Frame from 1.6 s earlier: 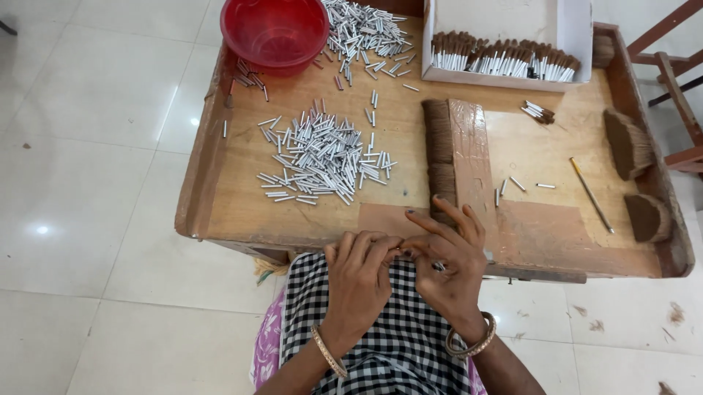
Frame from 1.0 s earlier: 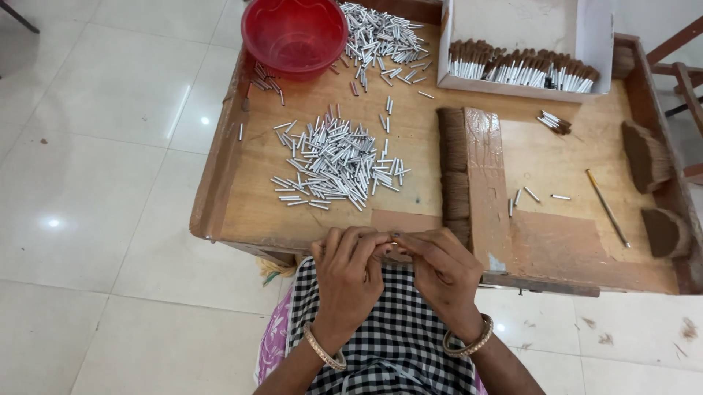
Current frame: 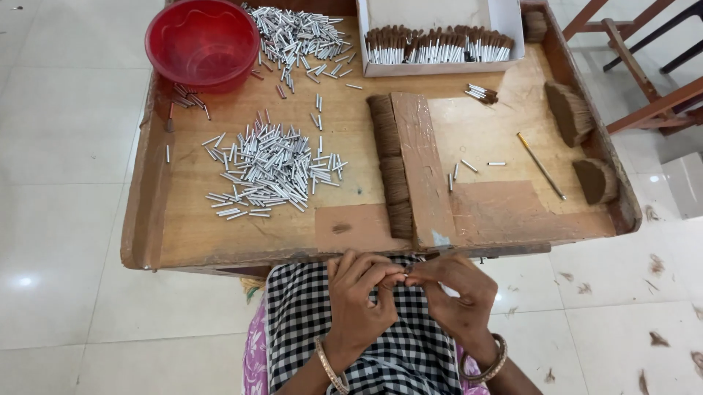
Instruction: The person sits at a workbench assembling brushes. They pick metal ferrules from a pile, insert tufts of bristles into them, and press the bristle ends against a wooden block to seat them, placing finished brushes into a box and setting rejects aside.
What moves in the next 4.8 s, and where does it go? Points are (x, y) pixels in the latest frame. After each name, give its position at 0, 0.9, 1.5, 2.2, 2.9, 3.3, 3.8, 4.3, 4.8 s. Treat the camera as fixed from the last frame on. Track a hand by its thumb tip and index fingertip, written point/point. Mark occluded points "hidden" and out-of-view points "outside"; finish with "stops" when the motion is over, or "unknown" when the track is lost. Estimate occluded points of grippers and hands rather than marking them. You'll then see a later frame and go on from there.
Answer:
silver metal ferrule: (403, 274) (431, 182) stops
brown bristle tuft: hidden (397, 226) (413, 248) (377, 254) (384, 268) (380, 267) (372, 264) (373, 270) (379, 271)
left hand: (392, 271)/(395, 274) (395, 233)/(393, 220) (405, 247)/(402, 245) (309, 239)/(308, 230) (365, 263)/(364, 267) (367, 261)/(359, 261) (357, 259)/(353, 258) (361, 266)/(360, 258) (365, 268)/(364, 269)
right hand: (427, 272)/(416, 268) (405, 231)/(407, 224) (413, 261)/(423, 229) (391, 245)/(381, 245) (391, 258)/(389, 261) (401, 258)/(391, 255) (386, 265)/(373, 249) (380, 261)/(376, 257) (392, 263)/(383, 260)

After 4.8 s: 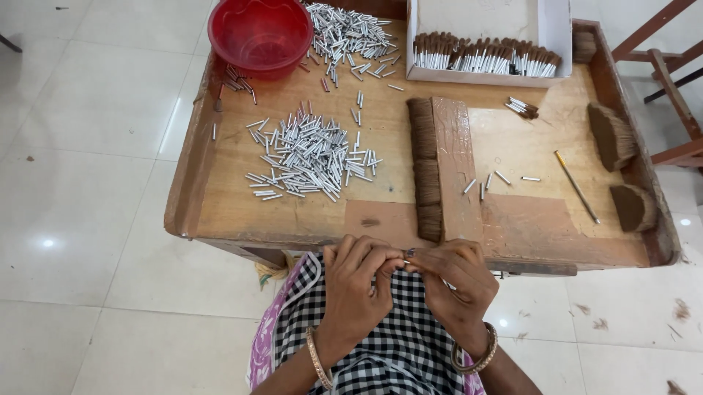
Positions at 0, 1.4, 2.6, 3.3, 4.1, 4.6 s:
silver metal ferrule: (405, 261) hidden (476, 190) stops
silver metal ferrule: hidden hidden hidden (301, 207) (412, 261) (406, 257)
brown bristle tuft: hidden (427, 225) (432, 261) (401, 257) (423, 263) (413, 260)
left hand: (398, 257)/(396, 258) (420, 244)/(423, 216) (422, 260)/(423, 261) (291, 205)/(292, 199) (404, 257)/(403, 259) (403, 254)/(398, 253)
right hand: (424, 257)/(417, 252) (432, 233)/(437, 225) (456, 257)/(442, 252) (419, 255)/(407, 253) (440, 258)/(434, 255) (429, 265)/(419, 251)

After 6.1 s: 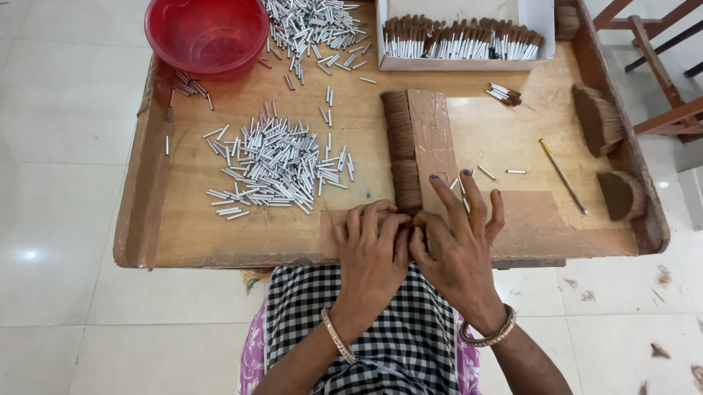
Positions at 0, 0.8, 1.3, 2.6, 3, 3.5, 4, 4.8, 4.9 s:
silver metal ferrule: hidden hidden hidden (387, 276) (385, 273) (399, 285) (457, 201) stops
brown bristle tuft: (412, 222) (416, 270) (379, 268) (394, 288) (390, 282) (404, 292) hidden hidden hidden
brown bristle tuft: hidden hidden hidden hidden hidden hidden (404, 232) (425, 248) (424, 258)
left hand: (406, 233)/(402, 218) (403, 271)/(408, 268) (304, 249)/(302, 239) (379, 277)/(374, 279) (375, 274)/(372, 276) (384, 281)/(385, 286) (402, 268)/(387, 221) (414, 250)/(412, 241) (415, 254)/(412, 250)
right hand: (417, 232)/(420, 219) (447, 263)/(434, 260) (397, 257)/(387, 262) (411, 283)/(402, 275) (410, 282)/(399, 273) (421, 287)/(413, 288) (413, 237)/(416, 231) (434, 249)/(437, 243) (425, 270)/(439, 240)

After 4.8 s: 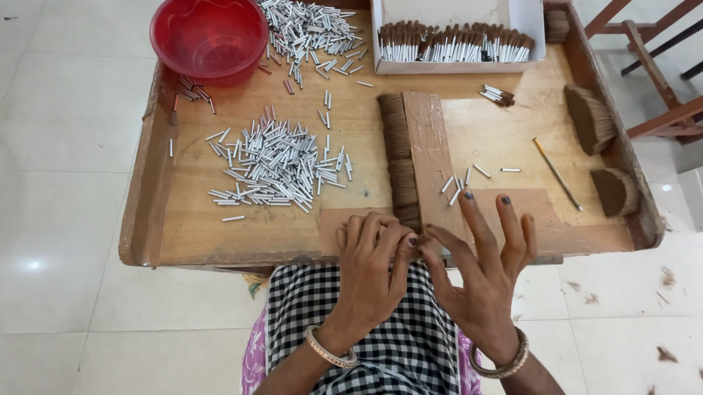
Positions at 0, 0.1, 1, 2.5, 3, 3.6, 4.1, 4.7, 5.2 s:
silver metal ferrule: (233, 218) (233, 218) (232, 222) (382, 275) (430, 235) (482, 193) stops
brown bristle tuft: (421, 239) (421, 249) (365, 257) (387, 282) hidden hidden hidden hidden hidden
brown bristle tuft: hidden hidden hidden hidden hidden hidden hidden (404, 222) (413, 236)
left hand: (410, 241)/(408, 233) (411, 245)/(409, 243) (217, 243)/(212, 224) (366, 272)/(363, 275) (340, 252)/(351, 234) (395, 238)/(391, 233) (385, 257)/(376, 214) (398, 241)/(396, 216) (400, 235)/(405, 216)
right hand: (429, 241)/(433, 234) (421, 261)/(434, 231) (384, 249)/(371, 250) (401, 281)/(390, 264) (468, 244)/(467, 249) (461, 248)/(474, 239) (410, 248)/(416, 225) (410, 234)/(411, 226) (423, 241)/(425, 235)

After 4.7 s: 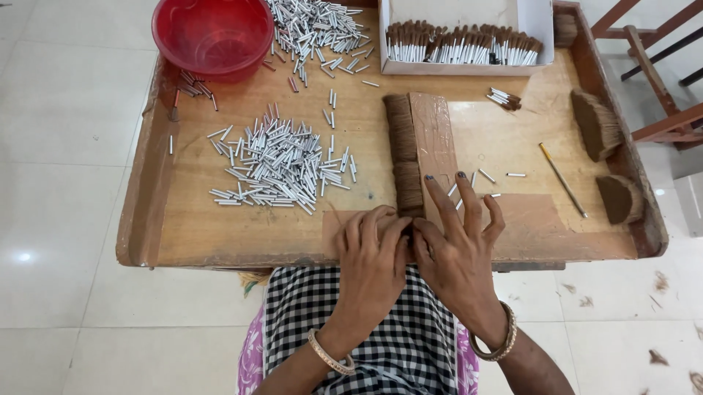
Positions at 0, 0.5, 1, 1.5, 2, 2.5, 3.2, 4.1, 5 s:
silver metal ferrule: hidden hidden hidden hidden (365, 253) (397, 277) (384, 273) (411, 287) (463, 187)
brown bristle tuft: (411, 225) (422, 240) (421, 269) (393, 268) (374, 266) (404, 288) (387, 284) (416, 294) hidden
left hand: (405, 244)/(404, 218) (409, 238)/(414, 219) (412, 269)/(413, 265) (350, 256)/(346, 247) (346, 257)/(344, 257) (390, 280)/(384, 283) (375, 276)/(371, 277) (402, 283)/(401, 287) (405, 245)/(403, 231)
right hand: (417, 237)/(418, 229) (432, 245)/(434, 239) (447, 262)/(435, 259) (409, 257)/(396, 258) (390, 268)/(387, 266) (416, 281)/(413, 277) (410, 284)/(395, 274) (433, 289)/(424, 290) (421, 247)/(424, 239)

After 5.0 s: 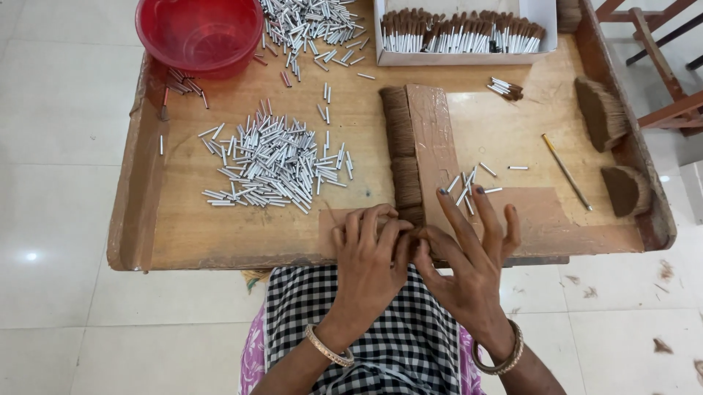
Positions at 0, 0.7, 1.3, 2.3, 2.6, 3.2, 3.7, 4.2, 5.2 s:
silver metal ferrule: hidden hidden hidden (349, 305) (351, 309) (383, 313) (445, 241) stops
brown bristle tuft: (417, 234) (414, 261) (378, 262) (375, 279) (378, 280) (393, 288) hidden hidden hidden
brown bristle tuft: hidden hidden hidden hidden hidden hidden hidden (405, 230) (411, 269)
left hand: (407, 239)/(405, 225) (406, 263)/(411, 261) (280, 219)/(283, 209) (360, 274)/(354, 272) (348, 282)/(351, 273) (367, 281)/(369, 284) (404, 273)/(382, 231) (400, 247)/(399, 222) (400, 273)/(408, 269)
right hand: (423, 241)/(426, 233) (442, 256)/(431, 255) (399, 256)/(382, 254) (397, 276)/(381, 268) (390, 279)/(377, 266) (408, 285)/(402, 274) (447, 250)/(455, 236) (411, 238)/(414, 230) (442, 268)/(429, 264)

